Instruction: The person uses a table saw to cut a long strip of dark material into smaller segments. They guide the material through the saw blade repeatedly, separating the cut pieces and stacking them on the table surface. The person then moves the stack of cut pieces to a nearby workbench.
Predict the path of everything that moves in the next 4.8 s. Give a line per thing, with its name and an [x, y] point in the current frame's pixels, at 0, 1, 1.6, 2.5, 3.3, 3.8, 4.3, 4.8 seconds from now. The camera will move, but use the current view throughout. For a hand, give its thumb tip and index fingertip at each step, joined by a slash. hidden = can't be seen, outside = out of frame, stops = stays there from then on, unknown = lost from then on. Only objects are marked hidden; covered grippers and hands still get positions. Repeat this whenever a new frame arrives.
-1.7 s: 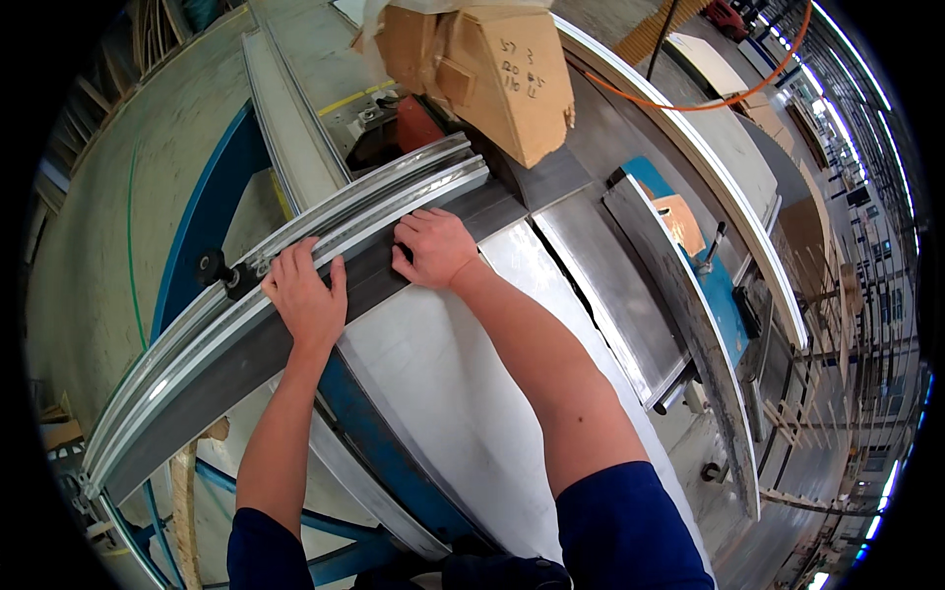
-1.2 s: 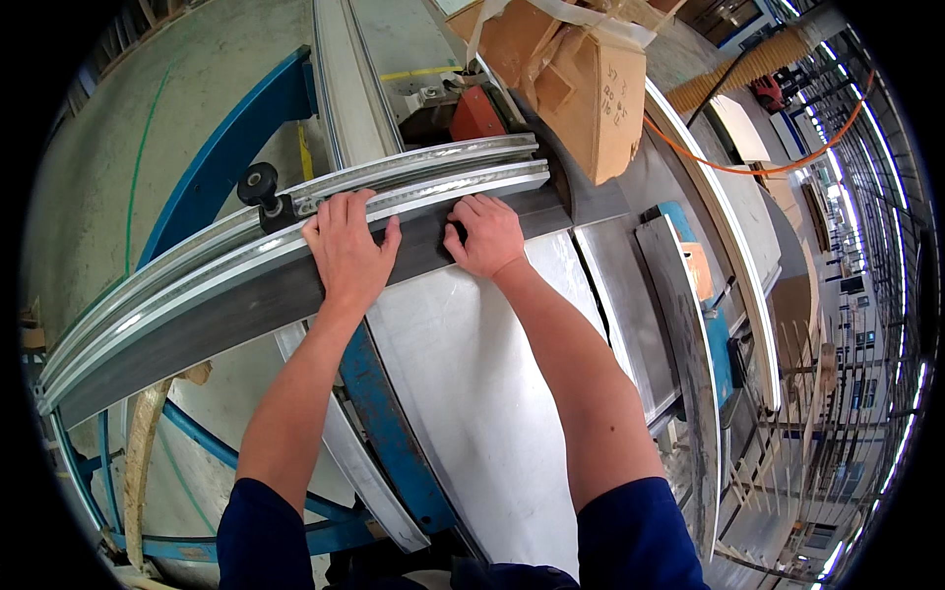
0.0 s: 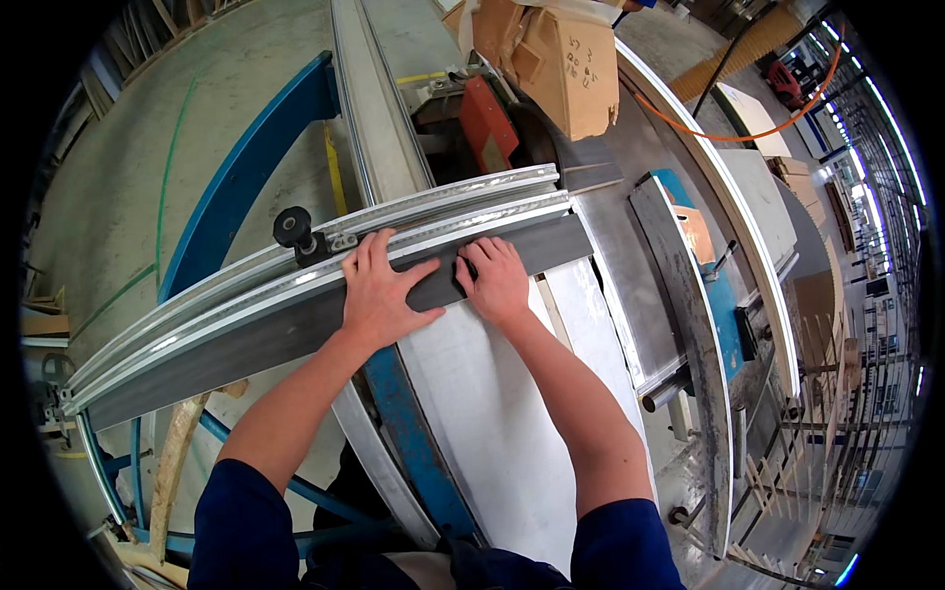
long dark strip of board: [325, 320] [333, 273] [375, 264] [392, 256] [409, 255] stops
sliding saw table with aluminium crosscut fence: [472, 386] [450, 346] [467, 348] stops
left hand: [433, 310]/[432, 260] [420, 283]/[420, 244] [420, 294]/[420, 251] [413, 288]/[415, 246] [411, 280]/[407, 238] stops
right hand: [459, 259]/[466, 258] [441, 228]/[448, 226] [441, 238]/[447, 234] [438, 236]/[444, 233] [433, 234]/[443, 233] stops

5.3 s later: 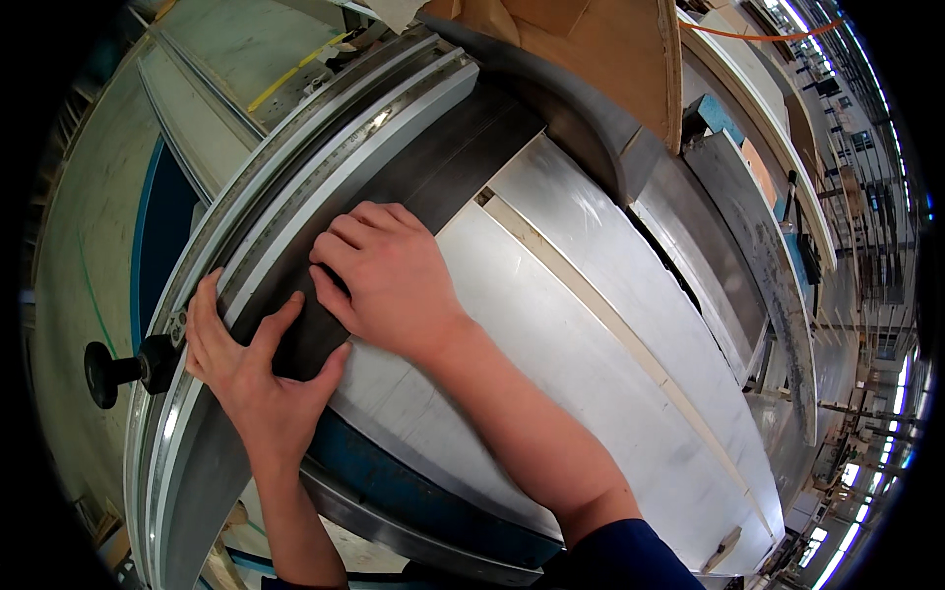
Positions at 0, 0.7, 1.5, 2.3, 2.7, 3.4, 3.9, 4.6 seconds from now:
long dark strip of board: [307, 332] [267, 356] [258, 360] [298, 317] [308, 292] [314, 289] [322, 308] [287, 260]
sliding saw table with aluminium crosscut fence: [461, 381] [443, 398] [478, 396] [495, 392] [495, 392] [495, 392] [495, 381] [457, 336]
left hand: [322, 351]/[291, 304] [326, 345]/[295, 311] [187, 459]/[200, 443] [189, 444]/[201, 428] [192, 432]/[207, 421] [193, 441]/[214, 425] [238, 350]/[214, 334] [259, 232]/[214, 219]
right hand: [323, 272]/[331, 262] [311, 299]/[326, 293] [306, 290]/[323, 284] [297, 287]/[315, 273] [316, 262]/[336, 251] [333, 264]/[351, 249] [337, 263]/[356, 251] [304, 233]/[319, 219]

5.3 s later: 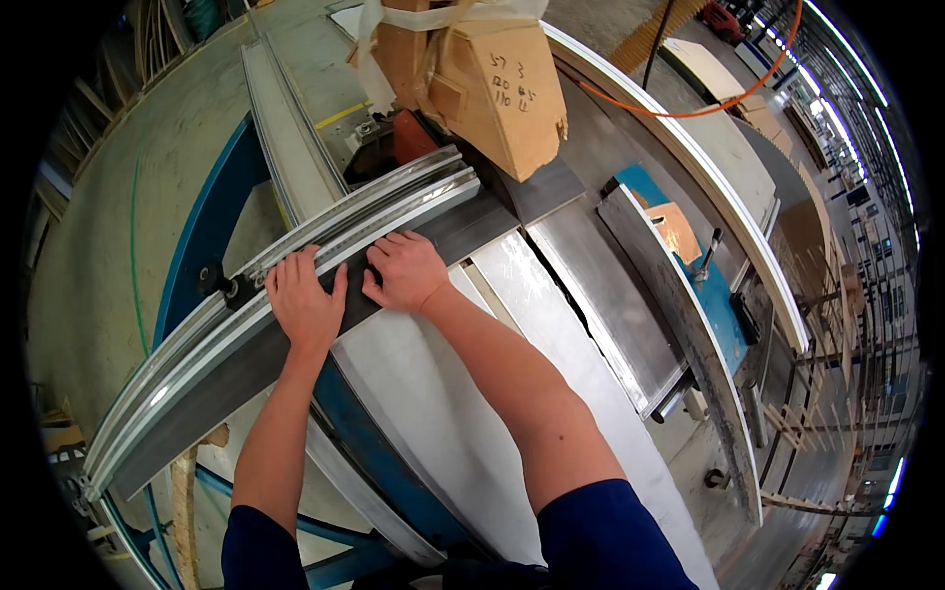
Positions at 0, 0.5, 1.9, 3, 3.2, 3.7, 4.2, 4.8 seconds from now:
long dark strip of board: [328, 292] [330, 326] [383, 404] [391, 394] [393, 407] [407, 388] [378, 349] [308, 354]
sliding saw table with aluminium crosscut fence: [440, 361] [454, 380] [504, 448] [497, 446] [494, 455] [494, 449] [468, 410] [446, 388]
left hand: [339, 265]/[315, 247] [345, 272]/[322, 253] [280, 447]/[294, 437] [270, 457]/[288, 442] [329, 483]/[328, 477] [390, 358]/[365, 344] [362, 318]/[339, 303] [350, 282]/[328, 265]
right hand: [369, 273]/[381, 265] [381, 283]/[387, 270] [400, 393]/[407, 389] [422, 378]/[432, 374] [419, 378]/[430, 376] [416, 371]/[426, 366] [389, 334]/[399, 327] [376, 297]/[383, 290]

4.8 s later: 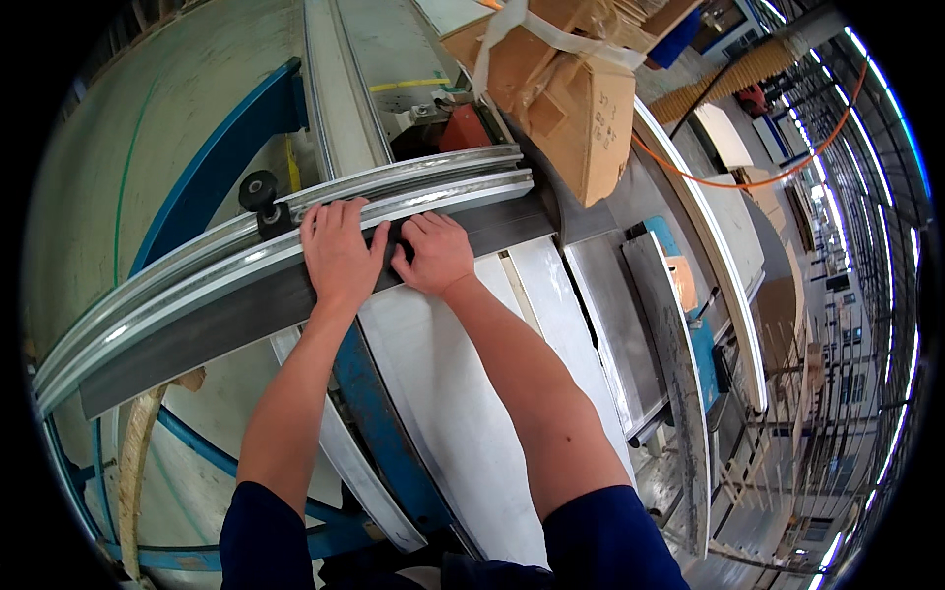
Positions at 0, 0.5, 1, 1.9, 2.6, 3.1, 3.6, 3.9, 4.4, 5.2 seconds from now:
long dark strip of board: [313, 288] [305, 330] [337, 368] [393, 341] [407, 333] [421, 342] [416, 304] [407, 284] [349, 286] [338, 355]
sliding saw table with aluminium crosscut fence: [450, 354] [468, 374] [482, 440] [490, 442] [485, 428] [491, 422] [481, 391] [472, 372] [458, 362] [473, 418]
left hand: [381, 223]/[364, 200] [396, 262]/[378, 237] [202, 421]/[215, 407] [226, 385]/[241, 379] [243, 391]/[265, 387] [399, 318]/[382, 291] [389, 279]/[371, 255] [385, 260]/[369, 238] [380, 238]/[368, 217] [355, 367]/[340, 350]
right hand: [399, 248]/[409, 242] [417, 281]/[427, 275] [429, 330]/[438, 327] [406, 336]/[417, 335] [429, 330]/[441, 330] [424, 331]/[439, 329] [416, 300]/[428, 296] [411, 279]/[425, 276] [408, 260]/[420, 255] [430, 311]/[439, 308]

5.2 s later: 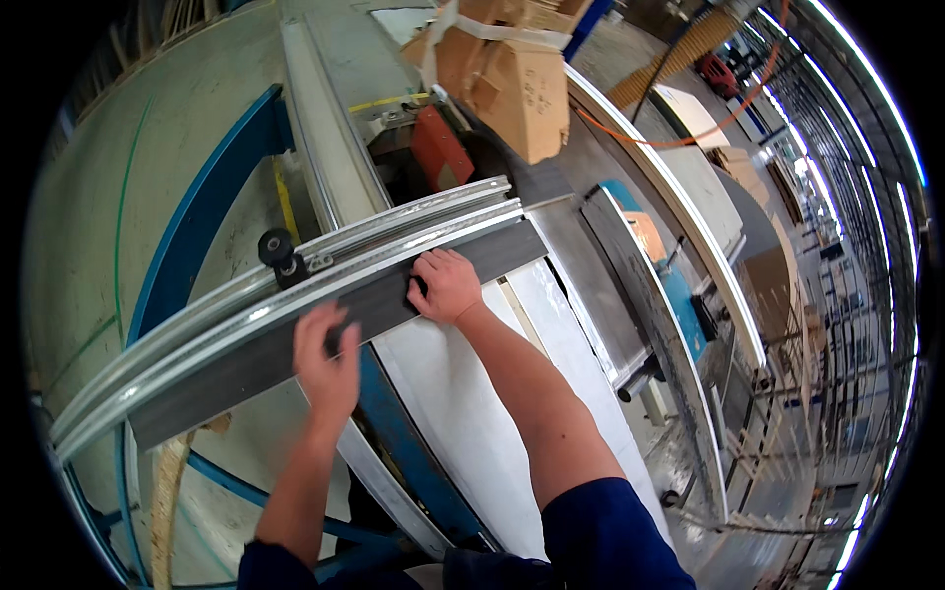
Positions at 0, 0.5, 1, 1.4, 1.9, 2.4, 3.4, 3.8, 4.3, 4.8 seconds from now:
long dark strip of board: [337, 327] [361, 330] [404, 308] [408, 303] [412, 303] [420, 303] [428, 279] [409, 252] [357, 256] [341, 304]
sliding saw table with aluminium crosscut fence: [465, 383] [479, 397] [486, 398] [483, 396] [482, 393] [482, 386] [478, 358] [458, 328] [444, 322] [455, 349]
left hand: [352, 329]/[339, 315] [206, 394]/[219, 384] [237, 379]/[250, 371] [238, 377]/[252, 378] [239, 378]/[253, 374] [244, 380]/[257, 376] [404, 258]/[384, 240] [391, 230]/[372, 212] [387, 213]/[370, 193] [397, 248]/[379, 226]
right hand: [414, 282]/[422, 278] [414, 305]/[423, 301] [400, 308]/[408, 306] [408, 302]/[416, 300] [417, 298]/[426, 294] [431, 294]/[442, 289] [423, 276]/[432, 271] [410, 249]/[420, 244] [408, 230]/[417, 223] [423, 258]/[430, 252]

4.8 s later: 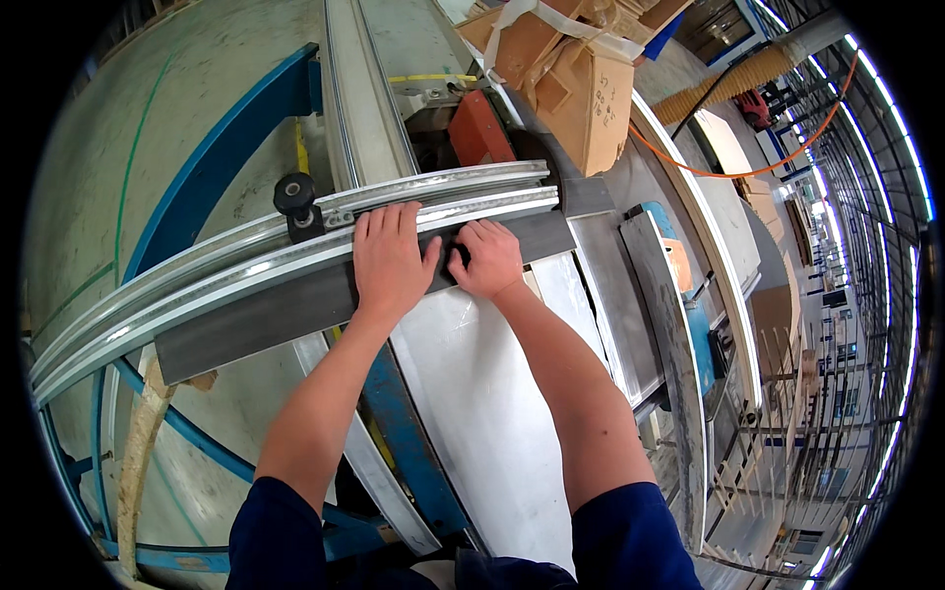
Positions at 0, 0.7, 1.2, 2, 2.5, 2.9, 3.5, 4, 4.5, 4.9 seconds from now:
long dark strip of board: [360, 289] [393, 315] [439, 303] [452, 298] [459, 291] [470, 292] [483, 281] [466, 244] [414, 235] [399, 264]
sliding saw table with aluminium crosscut fence: [472, 351] [490, 409] [493, 410] [496, 406] [495, 401] [485, 390] [496, 373] [484, 336] [466, 322] [476, 346]
left hand: [431, 238]/[416, 210] [201, 362]/[215, 352] [239, 355]/[251, 349] [255, 354]/[235, 348] [263, 353]/[239, 345] [307, 358]/[279, 335] [443, 260]/[421, 237] [429, 221]/[408, 199] [425, 197]/[406, 176] [441, 224]/[420, 197]
right hand: [455, 251]/[464, 246] [448, 296]/[458, 292] [419, 301]/[432, 300] [431, 294]/[443, 292] [456, 288]/[467, 286] [466, 285]/[477, 283] [461, 278]/[474, 277] [447, 243]/[459, 241] [445, 217]/[456, 216] [462, 238]/[468, 233]

